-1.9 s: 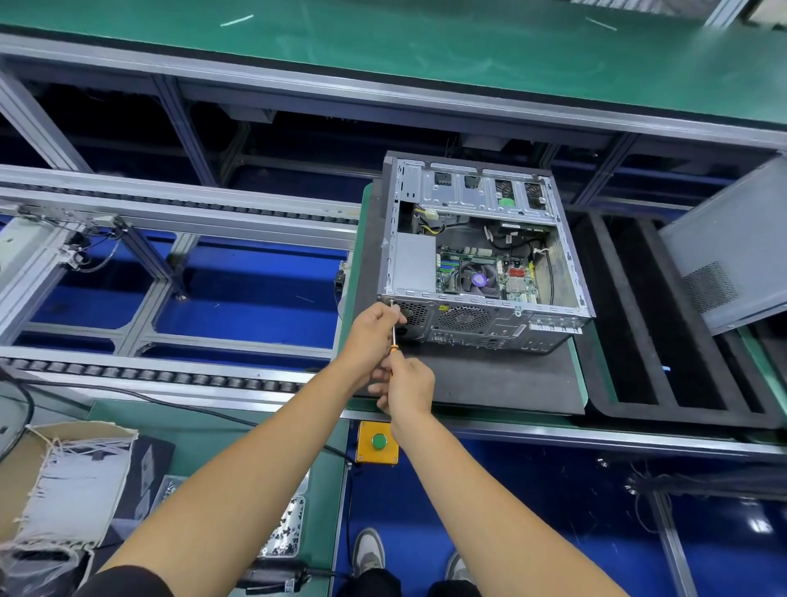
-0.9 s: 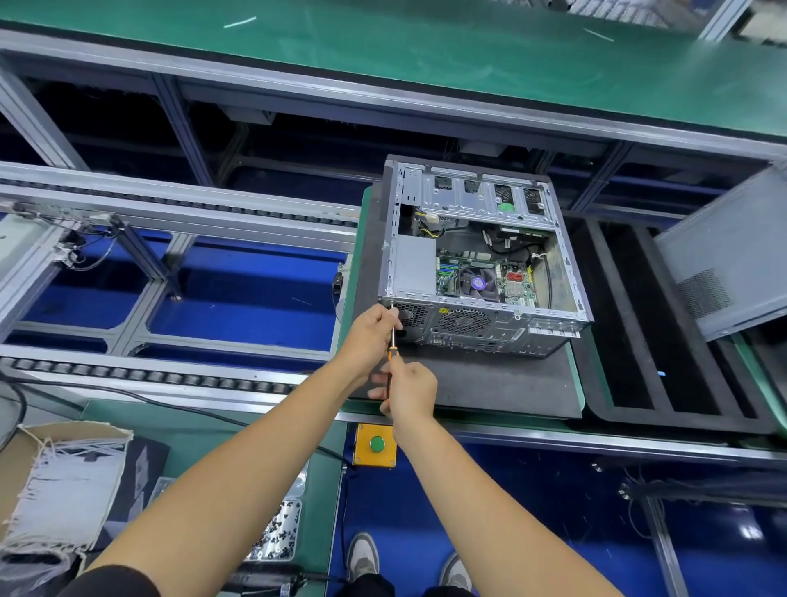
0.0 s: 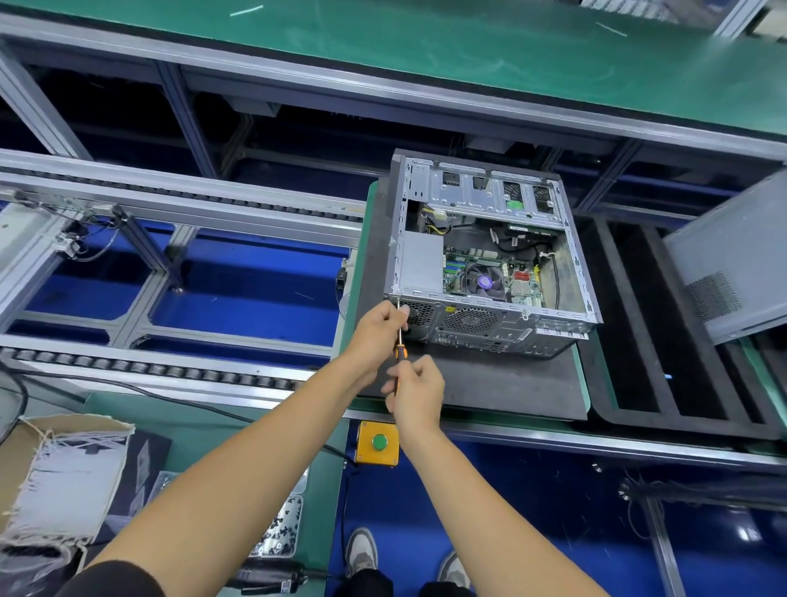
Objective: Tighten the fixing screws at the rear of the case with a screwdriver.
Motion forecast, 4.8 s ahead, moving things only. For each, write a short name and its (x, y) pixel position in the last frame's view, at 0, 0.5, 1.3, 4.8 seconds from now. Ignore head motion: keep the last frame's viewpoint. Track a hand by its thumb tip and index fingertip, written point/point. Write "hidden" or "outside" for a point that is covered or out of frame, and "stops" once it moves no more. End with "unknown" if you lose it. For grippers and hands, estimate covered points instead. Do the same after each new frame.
left hand: (405, 304)/(402, 327) (409, 305)/(395, 326) (385, 363)/(386, 367) (386, 336)/(389, 341)
right hand: (399, 372)/(400, 379) (401, 372)/(401, 380) (384, 358)/(378, 360) (387, 364)/(390, 355)

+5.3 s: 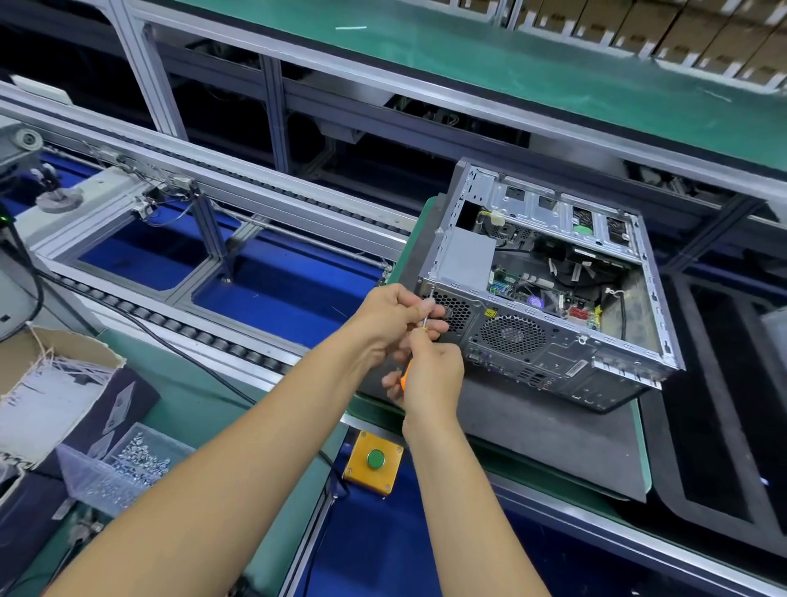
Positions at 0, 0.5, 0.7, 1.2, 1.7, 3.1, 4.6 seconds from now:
orange and black screwdriver: (418, 345) (418, 343) (419, 337) (416, 333) (416, 340) (421, 345) (419, 394)
left hand: (430, 304)/(420, 307) (418, 229)/(412, 236) (454, 249)/(446, 245) (455, 257)/(445, 254) (456, 257)/(445, 255) (458, 256)/(447, 254) (421, 330)/(421, 345)
right hand: (411, 332)/(408, 348) (399, 354)/(403, 363) (398, 357)/(411, 364) (400, 333)/(399, 339) (401, 345)/(398, 349) (408, 343)/(409, 356) (414, 412)/(419, 419)

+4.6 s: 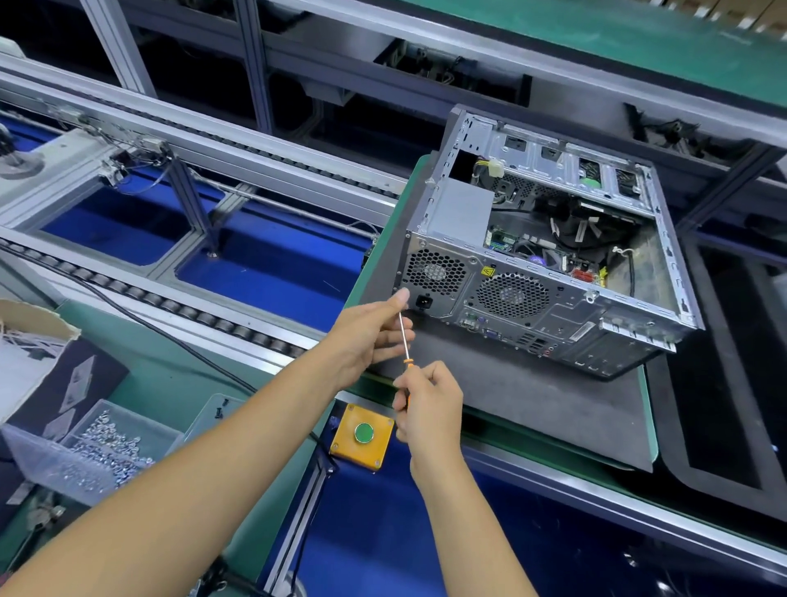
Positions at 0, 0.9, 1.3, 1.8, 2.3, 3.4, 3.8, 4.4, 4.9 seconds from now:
orange and black screwdriver: (408, 362) (458, 329) (458, 326) (462, 326) (459, 327) (459, 327) (460, 323) (458, 338) (459, 320)
small silver screw: (400, 299) (470, 270) (471, 265) (471, 263) (473, 263) stops
left hand: (411, 291)/(411, 309) (476, 266)/(480, 276) (475, 263)/(480, 276) (474, 262)/(482, 276) (476, 275)/(482, 279) (476, 278)/(481, 286) (489, 275)/(476, 280) (448, 309)/(418, 326) (455, 323)/(476, 346)
right hand: (404, 381)/(409, 389) (439, 344)/(446, 353) (443, 341)/(443, 347) (447, 340)/(444, 345) (446, 337)/(443, 344) (444, 337)/(444, 344) (443, 334)/(441, 339) (448, 328)/(437, 337) (454, 314)/(434, 310)

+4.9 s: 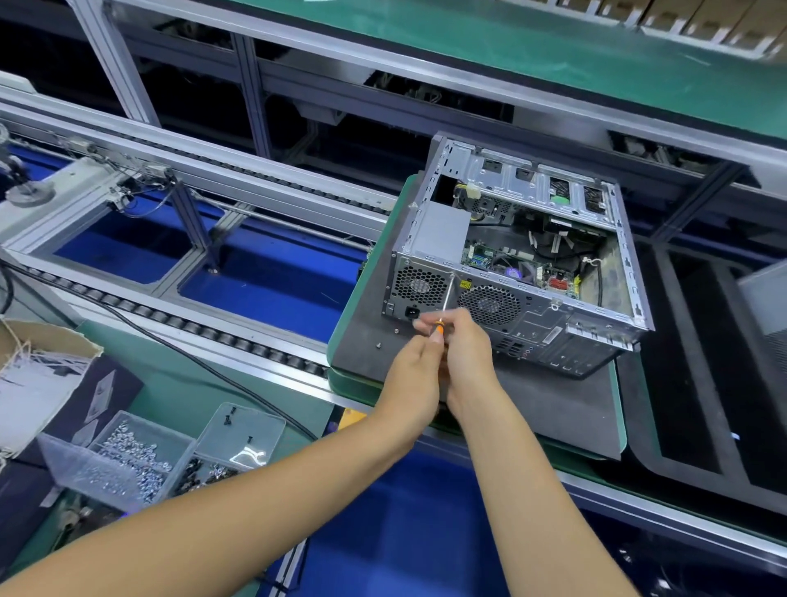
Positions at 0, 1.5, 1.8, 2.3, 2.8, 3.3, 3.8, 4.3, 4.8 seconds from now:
orange and black screwdriver: (439, 329) (437, 326) (436, 327) (433, 328) (432, 335) (426, 328) (433, 330) (432, 323) (438, 312)
left hand: (435, 331)/(454, 351) (441, 329)/(438, 348) (438, 331)/(442, 350) (437, 333)/(440, 354) (437, 332)/(451, 347) (427, 312)/(443, 344) (432, 309)/(453, 339) (453, 319)/(428, 326) (440, 310)/(433, 318)
right hand: (436, 324)/(417, 321) (455, 270)/(442, 247) (454, 270)/(442, 244) (456, 268)/(444, 245) (454, 269)/(442, 246) (457, 268)/(444, 241) (455, 270)/(442, 244) (456, 276)/(440, 245) (461, 276)/(440, 243)

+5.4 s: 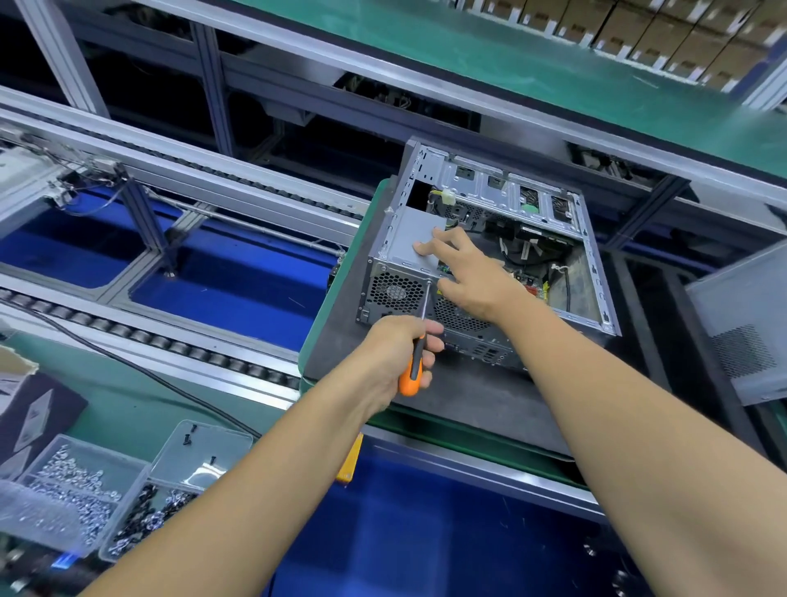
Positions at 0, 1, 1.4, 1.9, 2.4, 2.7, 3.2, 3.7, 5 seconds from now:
orange and black screwdriver: (418, 345) (427, 309) (414, 342) (416, 335) (416, 321) (417, 345) (421, 352) (417, 346) (412, 343)
left hand: (421, 328)/(441, 331) (425, 307)/(408, 316) (414, 320)/(419, 342) (419, 353)/(407, 355) (426, 352)/(415, 346) (423, 341)/(429, 353) (421, 351)/(433, 364) (418, 347)/(402, 349) (415, 341)/(423, 354)
right hand: (443, 278)/(419, 250) (426, 303)/(442, 317) (420, 307)/(404, 321) (418, 303)/(400, 318) (419, 296)/(412, 310) (417, 299)/(410, 305) (424, 295)/(406, 299) (419, 299)/(405, 306) (411, 295)/(419, 304)

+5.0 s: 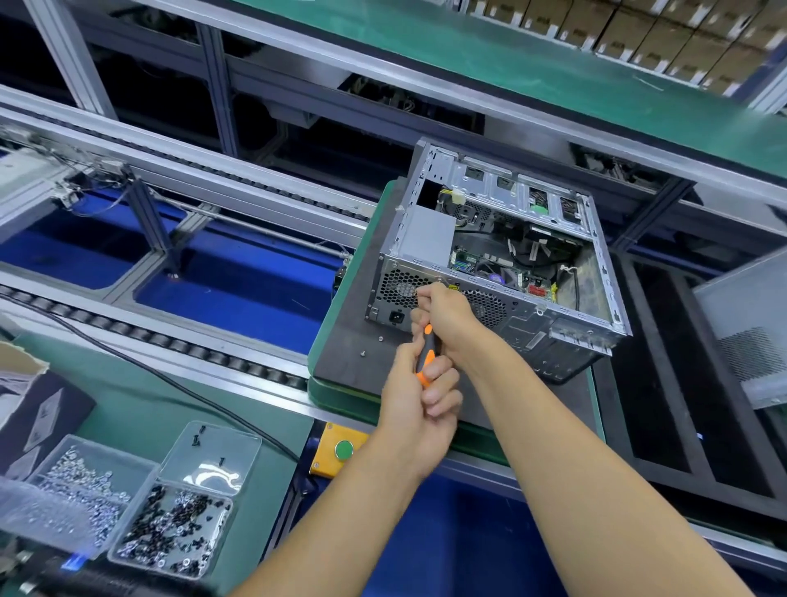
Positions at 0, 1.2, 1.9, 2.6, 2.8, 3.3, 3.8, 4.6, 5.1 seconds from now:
orange and black screwdriver: (427, 342) (435, 338) (414, 340) (425, 344) (421, 347) (423, 348) (424, 347) (407, 345) (357, 347)
small silver screw: (363, 353) (363, 353) hidden hidden (388, 314) (404, 320) (406, 319) (394, 320) hidden
left hand: (429, 340)/(438, 353) (439, 353)/(421, 341) (410, 357)/(387, 356) (376, 350)/(370, 352) (379, 311)/(383, 313) (400, 311)/(402, 314) (404, 308)/(408, 317) (386, 312)/(395, 319) (367, 287)/(367, 294)
right hand: (423, 295)/(431, 304) (425, 293)/(432, 305) (401, 330)/(401, 347) (428, 357)/(428, 363) (422, 359)/(423, 369) (425, 358)/(420, 369) (423, 356)/(419, 367) (405, 353)/(409, 358) (466, 291)/(481, 284)

